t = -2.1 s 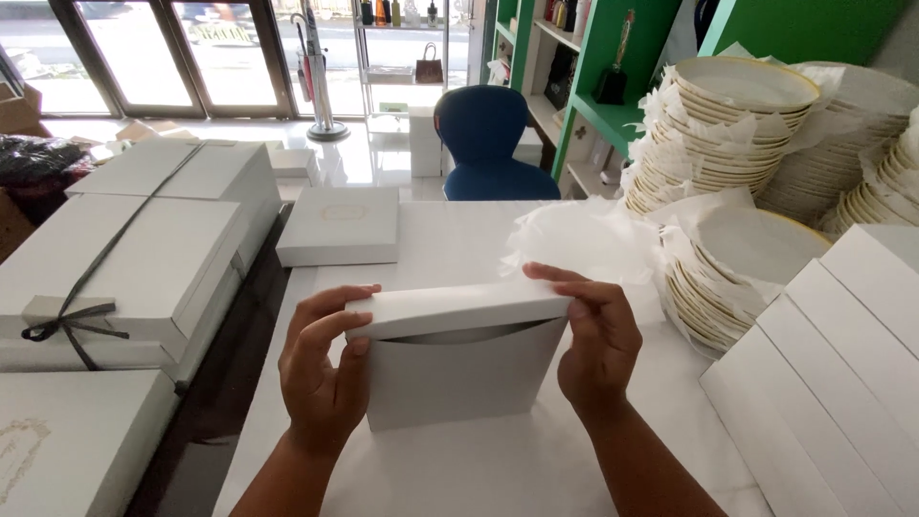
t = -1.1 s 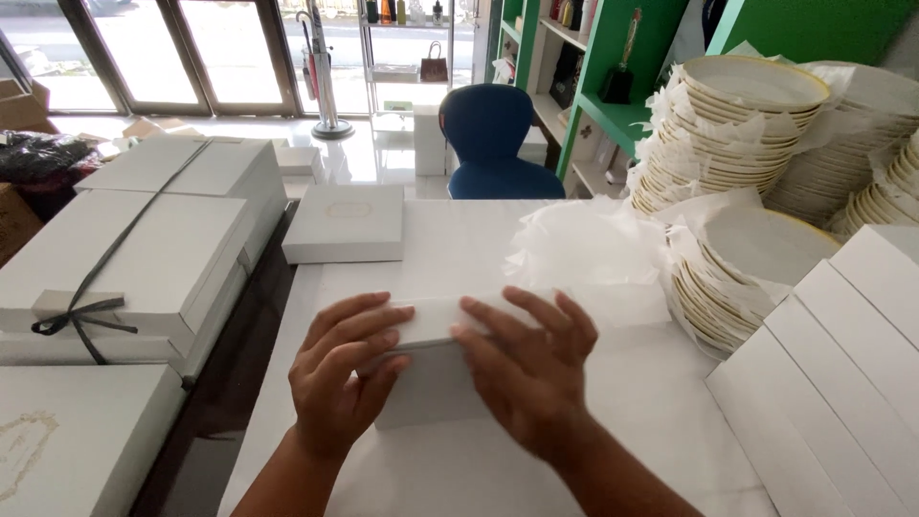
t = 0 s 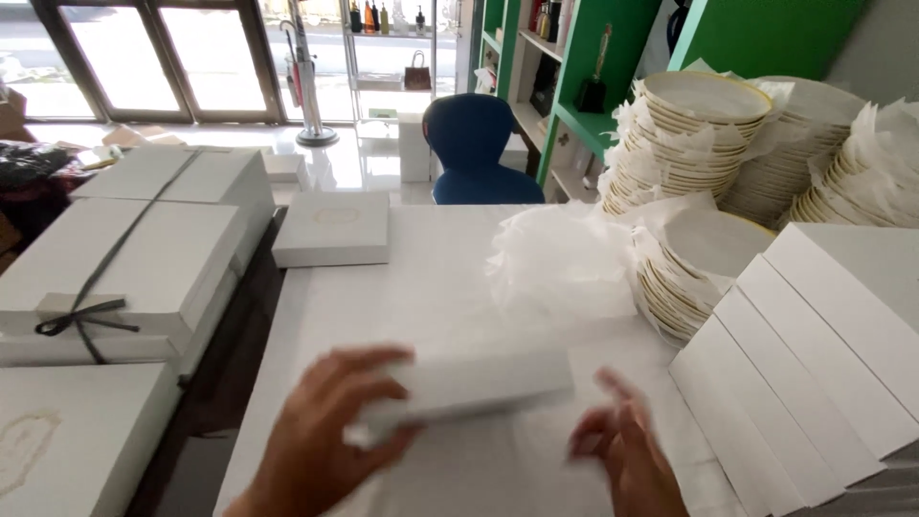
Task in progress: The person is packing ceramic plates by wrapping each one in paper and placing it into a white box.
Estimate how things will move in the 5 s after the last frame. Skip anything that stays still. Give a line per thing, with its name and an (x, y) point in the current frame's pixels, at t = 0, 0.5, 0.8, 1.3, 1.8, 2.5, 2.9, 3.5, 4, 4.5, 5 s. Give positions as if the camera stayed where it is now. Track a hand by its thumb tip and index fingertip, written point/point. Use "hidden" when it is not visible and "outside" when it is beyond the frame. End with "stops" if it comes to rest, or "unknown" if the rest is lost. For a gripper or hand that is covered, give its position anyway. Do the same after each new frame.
white box with gold emblem: (462, 391) (450, 418) (388, 231) (325, 201) (325, 205) (315, 203) stops
left hand: (417, 428)/(403, 395) (396, 510)/(422, 465) (301, 296)/(304, 297) (314, 319)/(309, 343) (315, 316)/(327, 330) (324, 315)/(330, 330) (328, 320)/(334, 330) (322, 327)/(328, 341) stops
right hand: (623, 404)/(597, 380) (546, 447)/(536, 424) (455, 256)/(450, 250) (367, 198)/(373, 205) (373, 205)/(377, 214) (337, 246)/(365, 201) (360, 223)/(391, 189) (668, 228)/(665, 224) (657, 243)/(665, 242) (655, 252)/(660, 256) (651, 228)/(652, 226)

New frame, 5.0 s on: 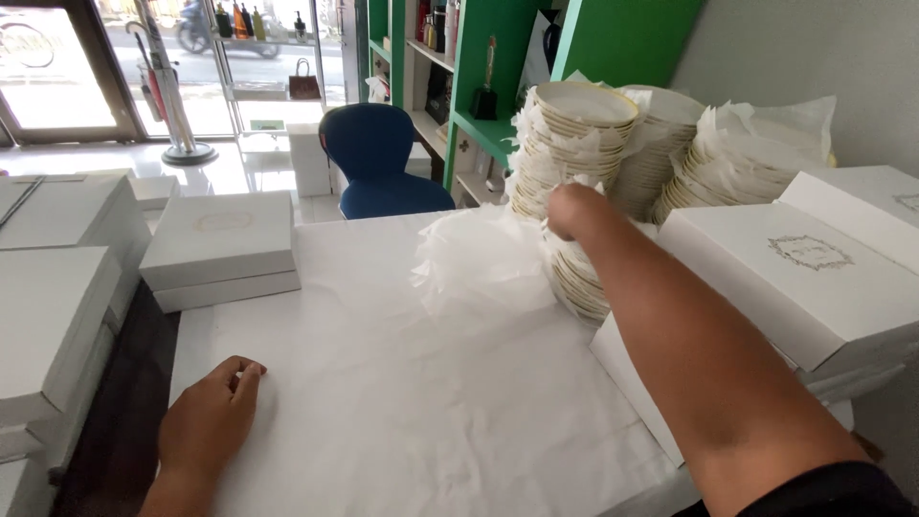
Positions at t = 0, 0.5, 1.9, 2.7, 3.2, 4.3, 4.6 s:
yellow-rimmed white plate: (617, 234) (614, 231) (411, 434) (393, 443) (378, 448) (547, 387) (548, 395)
yellow-rimmed white plate: hidden hidden (412, 441) (396, 452) (380, 457) stops
left hand: (248, 371)/(262, 387) (243, 371)/(263, 383) (310, 374)/(332, 381) (320, 427)/(276, 441) (313, 407)/(268, 432) (326, 425)/(319, 424) (309, 433)/(280, 452)
right hand: (568, 223)/(567, 221) (580, 222)/(588, 199) (422, 501)/(405, 481) (433, 391)/(456, 384) (426, 385)/(455, 390) (608, 374)/(632, 405) (609, 390)/(618, 425)

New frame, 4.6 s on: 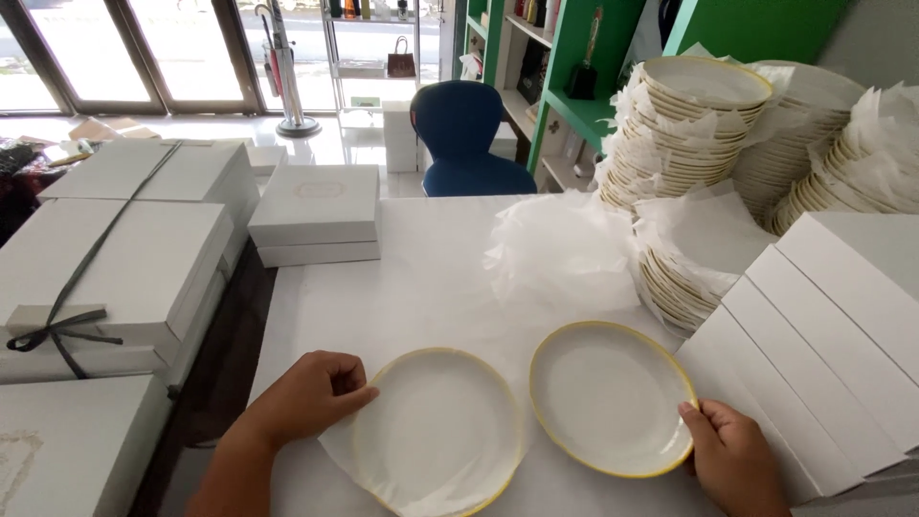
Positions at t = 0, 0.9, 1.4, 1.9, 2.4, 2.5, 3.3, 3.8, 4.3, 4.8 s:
yellow-rimmed white plate: (613, 399) (609, 395) (609, 395) (609, 395) (609, 395) (609, 395) (609, 395) (616, 396) (610, 354) (449, 408)
sheet of white tissue paper: (428, 438) (438, 332) (438, 412) (433, 434) (431, 429) (431, 427) (431, 432) (436, 431) (438, 431) (428, 434)
left hand: (371, 392)/(343, 405) (341, 334)/(350, 334) (341, 399)/(348, 410) (385, 402)/(361, 386) (378, 399)/(337, 397) (377, 398)/(336, 397) (356, 387)/(344, 411) stops
right hand: (687, 407)/(692, 446) (507, 327)/(517, 290) (522, 474)/(534, 472) (495, 399)/(504, 398) (451, 375)/(469, 375) (460, 355)/(470, 368) (602, 354)/(633, 367) (670, 428)/(696, 428) (668, 396)/(656, 379) (530, 397)/(521, 351)

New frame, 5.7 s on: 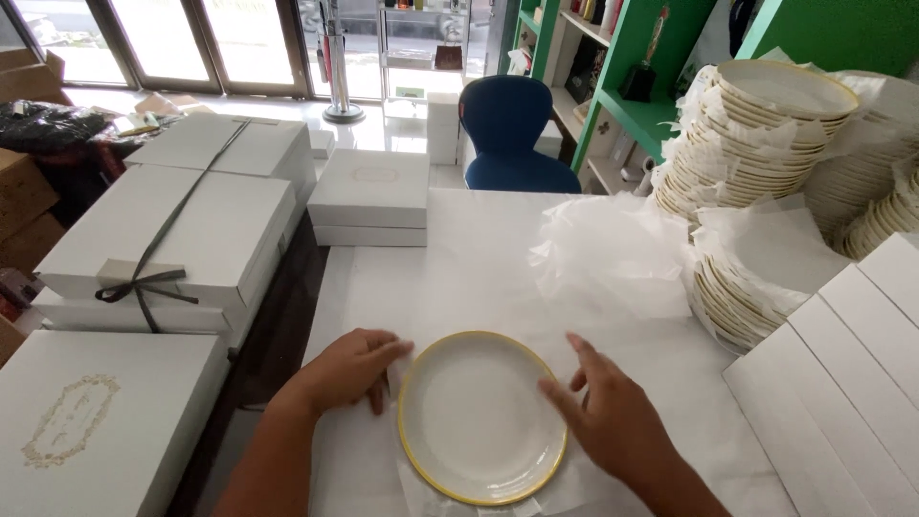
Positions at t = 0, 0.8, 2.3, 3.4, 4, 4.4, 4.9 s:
white box with gold emblem: hidden hidden (33, 453) (518, 288) (499, 289) (494, 288) (494, 282)
left hand: (409, 353)/(403, 384) (434, 354)/(407, 377) (394, 329)/(392, 334) (508, 308)/(475, 263) (495, 336)/(462, 276) (500, 338)/(455, 279) (474, 295)/(475, 276)
right hand: (546, 382)/(564, 347) (562, 392)/(541, 395) (151, 490)/(57, 483) (505, 317)/(508, 264) (511, 327)/(507, 289) (512, 336)/(509, 301) (518, 320)/(513, 290)

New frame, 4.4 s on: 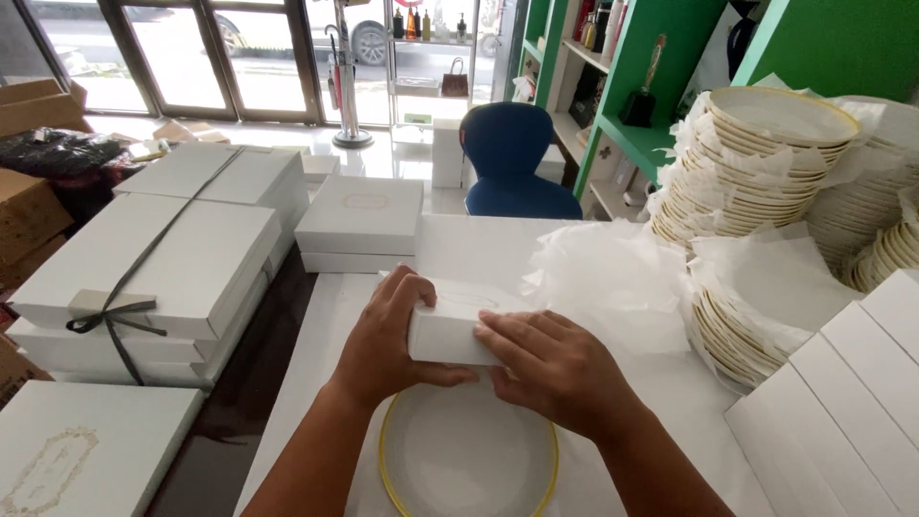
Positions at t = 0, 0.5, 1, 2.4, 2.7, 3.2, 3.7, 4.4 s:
white box with gold emblem: (467, 319) (463, 314) (481, 308) (479, 307) (480, 302) (482, 292) (489, 314) (479, 264)
left hand: (474, 371)/(427, 309) (442, 326)/(443, 306) (404, 285)/(423, 287) (389, 276)/(398, 322) (411, 293)/(402, 308) (380, 286)/(388, 271) (404, 322)/(428, 329) (417, 323)/(437, 264)
right hand: (484, 370)/(478, 334) (488, 354)/(481, 322) (563, 281)/(551, 293) (569, 280)/(562, 267) (565, 278)/(559, 287) (576, 272)/(568, 285) (587, 270)/(580, 277) (535, 439)/(554, 438)

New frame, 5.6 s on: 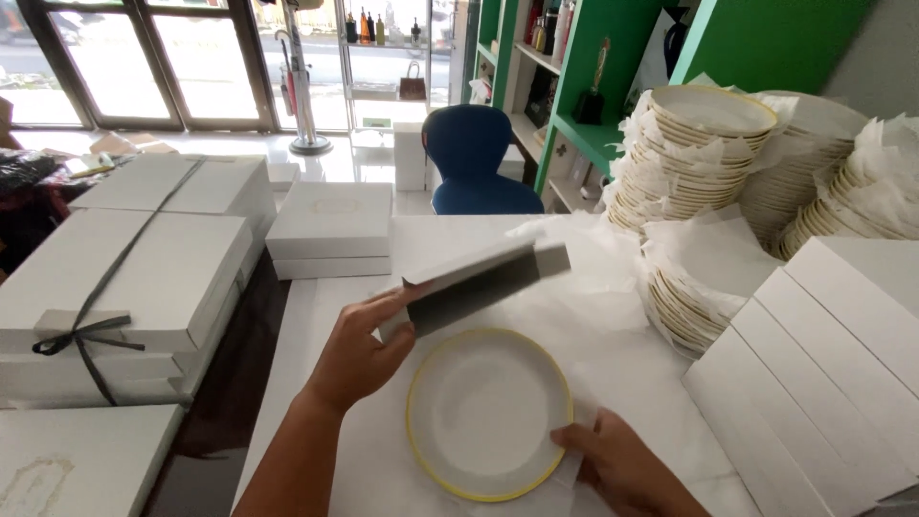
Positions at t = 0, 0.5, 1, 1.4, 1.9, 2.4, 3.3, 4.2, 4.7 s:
yellow-rimmed white plate: (488, 414) (574, 390) (571, 364) (614, 383) hidden hidden (472, 274) (481, 300) (488, 311)
yellow-rimmed white plate: (488, 419) (572, 396) (569, 370) hidden hidden hidden hidden hidden hidden
sheet of white tissue paper: (510, 460) (631, 441) (604, 422) (658, 366) hidden hidden hidden hidden hidden
white box with gold emblem: (467, 284) (468, 302) (496, 297) (535, 314) (543, 328) (538, 320) (469, 328) (477, 335) (480, 341)
left hand: (406, 325)/(432, 283) (437, 364)/(462, 337) (497, 427)/(515, 373) (549, 478)/(572, 397) (583, 513)/(593, 432) (499, 358)/(515, 335) (434, 356)/(420, 306) (413, 336)/(397, 295) (403, 331)/(403, 310)
right hand: (552, 434)/(543, 428) (637, 433)/(629, 411) (621, 396)/(619, 398) (620, 372)/(603, 379) (588, 366)/(581, 352) (579, 323)/(563, 300) (508, 317)/(514, 301) (532, 324)/(550, 283) (560, 321)/(585, 258)

